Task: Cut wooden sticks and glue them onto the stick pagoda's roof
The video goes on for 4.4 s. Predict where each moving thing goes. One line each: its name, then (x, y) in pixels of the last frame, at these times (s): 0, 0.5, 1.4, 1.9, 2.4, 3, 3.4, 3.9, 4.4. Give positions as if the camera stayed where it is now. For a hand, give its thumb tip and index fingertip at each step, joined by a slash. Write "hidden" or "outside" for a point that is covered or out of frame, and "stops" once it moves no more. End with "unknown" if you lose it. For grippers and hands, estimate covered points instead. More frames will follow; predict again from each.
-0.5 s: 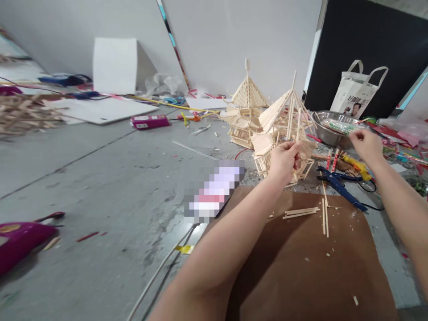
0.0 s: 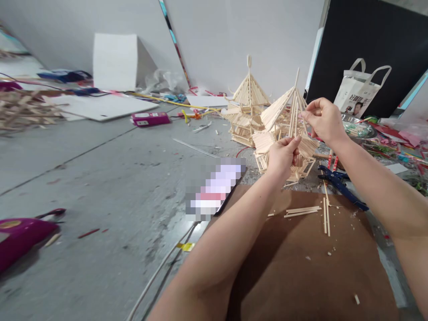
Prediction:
left hand: (302, 135)/(297, 145) (301, 133)/(293, 144) (297, 134)/(293, 143) (297, 133)/(293, 142) (297, 136)/(292, 140) (294, 137)/(288, 140) (294, 137)/(288, 141) (295, 137)/(288, 140) (292, 139)/(287, 141)
right hand: (302, 113)/(308, 112) (294, 110)/(304, 113) (291, 112)/(303, 111) (294, 112)/(305, 109) (295, 113)/(306, 109) (298, 119)/(306, 111) (295, 115)/(306, 111) stops

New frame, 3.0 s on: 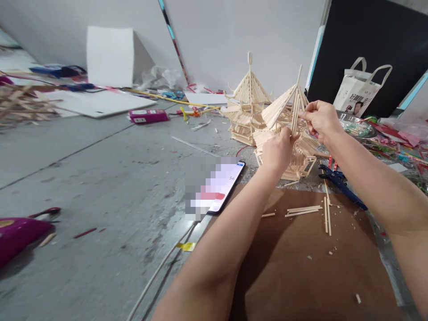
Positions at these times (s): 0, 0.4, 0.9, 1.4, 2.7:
left hand: (295, 136)/(289, 139) (296, 136)/(289, 139) (296, 136)/(289, 139) (293, 138)/(289, 140) (290, 147)/(286, 144)
right hand: (299, 117)/(308, 110) (297, 114)/(308, 110) (298, 113)/(307, 110) (296, 113)/(307, 109) (314, 125)/(322, 124)

